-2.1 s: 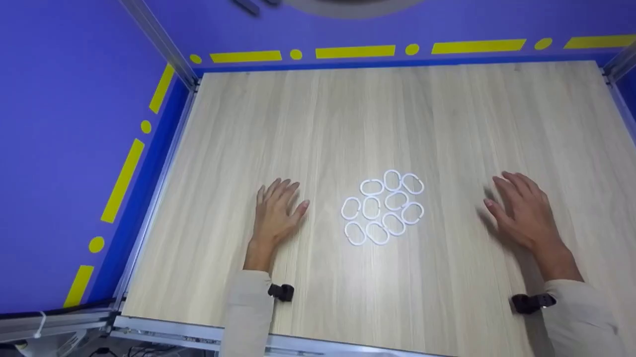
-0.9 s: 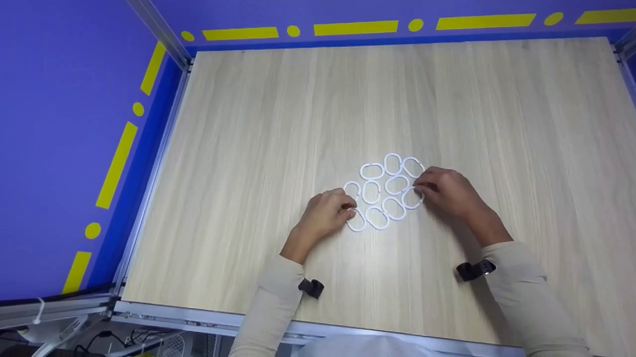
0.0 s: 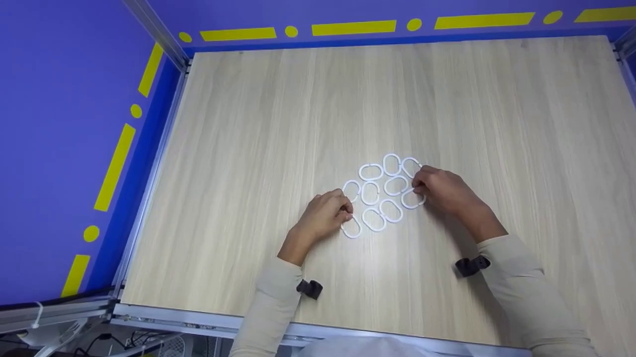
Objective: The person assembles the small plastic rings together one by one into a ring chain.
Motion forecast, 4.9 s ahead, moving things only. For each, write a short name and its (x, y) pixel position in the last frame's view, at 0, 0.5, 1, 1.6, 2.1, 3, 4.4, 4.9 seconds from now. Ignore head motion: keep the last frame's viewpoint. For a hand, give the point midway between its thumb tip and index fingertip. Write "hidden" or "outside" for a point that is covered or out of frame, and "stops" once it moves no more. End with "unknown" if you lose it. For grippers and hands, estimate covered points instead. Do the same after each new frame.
white plastic ring: (351, 227) (352, 236) (349, 233) (367, 198) (369, 196) (370, 196) (347, 217) (342, 215)
white plastic ring: (413, 198) (414, 197) (416, 190) (417, 184) (404, 189) (382, 198) (365, 204) (355, 200)
left hand: (355, 219) (357, 229) (354, 227) (364, 207) (367, 201) (368, 207) (359, 210) (351, 206)
right hand: (419, 193) (422, 192) (425, 188) (424, 185) (413, 193) (392, 201) (419, 186) (404, 204)

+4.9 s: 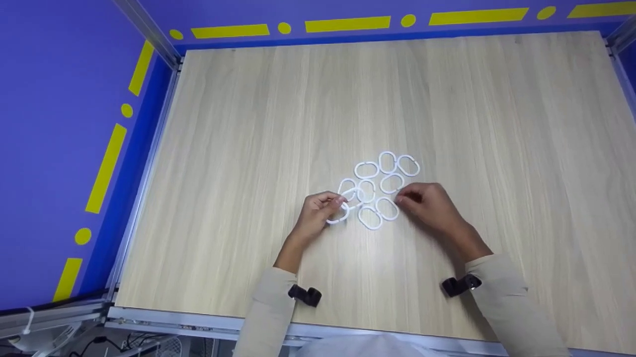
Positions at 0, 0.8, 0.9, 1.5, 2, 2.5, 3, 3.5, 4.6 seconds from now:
white plastic ring: (351, 198) (351, 198) (351, 198) (353, 200) (354, 200) (353, 199) (353, 200) (354, 202) (351, 217)
white plastic ring: (387, 208) (396, 206) (397, 206) (387, 203) (371, 204) (366, 204) (366, 204) (366, 198) (367, 216)
left hand: (347, 205) (347, 205) (347, 205) (348, 205) (349, 205) (349, 204) (349, 205) (350, 208) (332, 206)
right hand: (400, 202) (401, 203) (401, 203) (392, 204) (380, 210) (374, 210) (373, 208) (376, 202) (373, 213)

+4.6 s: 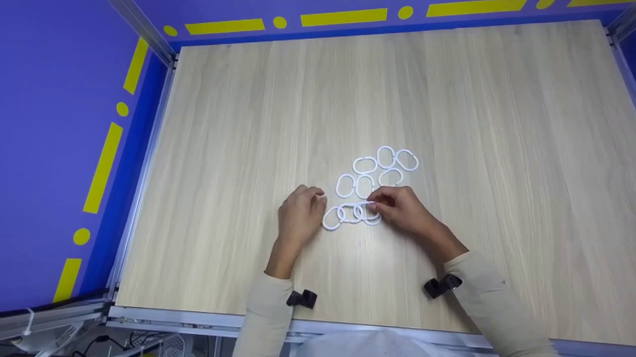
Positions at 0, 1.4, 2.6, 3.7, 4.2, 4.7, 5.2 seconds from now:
white plastic ring: (350, 213) (351, 221) (325, 211) stops
white plastic ring: (366, 211) (367, 209) (341, 198) stops
white plastic ring: (370, 215) (370, 215) (370, 215) (368, 217) (366, 211) (364, 211) (359, 207)
left hand: (331, 202) (367, 213) (341, 205) stops
right hand: (372, 208) (372, 204) (372, 211) (375, 225) (371, 216) (371, 210) (366, 208)

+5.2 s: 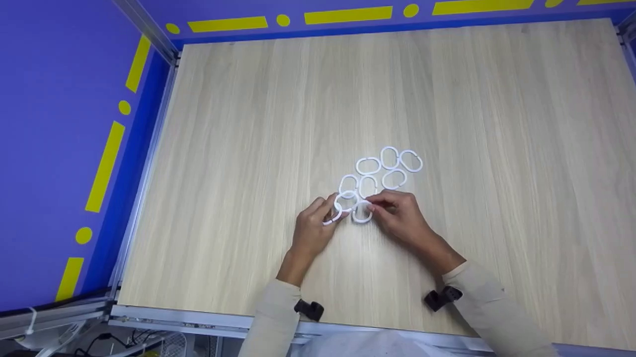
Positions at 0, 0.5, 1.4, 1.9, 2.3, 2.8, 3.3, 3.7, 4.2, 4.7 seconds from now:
white plastic ring: (332, 214) (333, 215) (334, 227) hidden hidden hidden hidden hidden hidden hidden
white plastic ring: (347, 201) (348, 204) (351, 219) (356, 223) stops
white plastic ring: (395, 178) (395, 178) (395, 178) (395, 178) (395, 178) (395, 178) (395, 178) (395, 178) (393, 191) (392, 191)
left hand: (346, 207) (348, 210) (350, 224) (373, 213) (373, 216) (369, 219) stops
right hand: (369, 209) (367, 208) (379, 211) (383, 211) (382, 213) (381, 215) (382, 214) (402, 192) (403, 201) (398, 189)

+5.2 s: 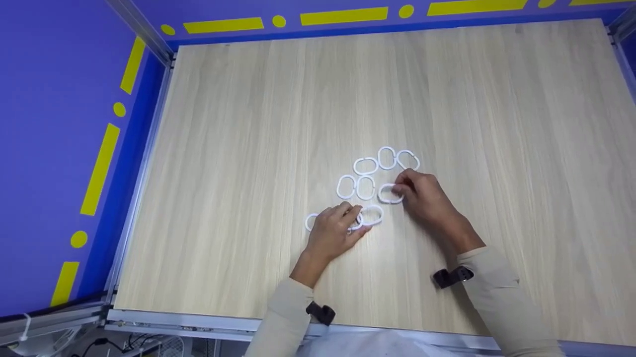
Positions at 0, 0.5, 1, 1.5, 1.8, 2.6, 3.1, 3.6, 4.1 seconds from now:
white plastic ring: (315, 223) (315, 223) (315, 223) (315, 223) (315, 223) (315, 223) (315, 223) (301, 227) (310, 225)
white plastic ring: (354, 222) (354, 223) (355, 222) (356, 223) (356, 223) (356, 223) (354, 222) (337, 226) hidden
white plastic ring: (370, 215) (371, 217) (371, 216) (371, 217) (372, 218) (372, 218) (372, 217) (356, 219) (355, 219)
white plastic ring: (391, 193) (372, 199) (374, 199) (369, 199) (368, 200) (366, 206) (383, 207) (375, 211) (374, 212)
right hand: (398, 192) (380, 197) (378, 197) (373, 197) (372, 198) (370, 203) (389, 204) (387, 209) (385, 210)

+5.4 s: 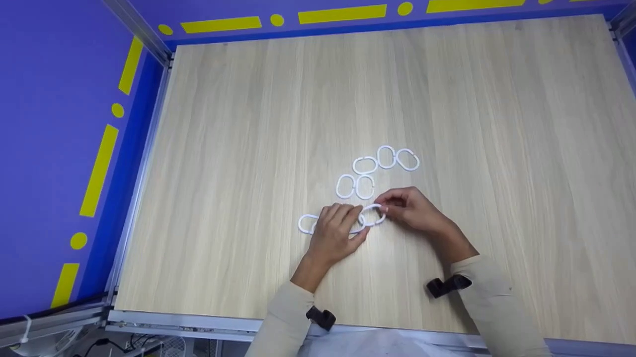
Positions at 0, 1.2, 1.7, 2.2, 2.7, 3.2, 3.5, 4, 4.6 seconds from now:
white plastic ring: (365, 186) (383, 200) (405, 197) (403, 219) (399, 221) (383, 221) (383, 217) stops
right hand: (382, 211) (396, 203) (408, 200) (405, 213) (399, 216) (386, 218) (386, 212) stops

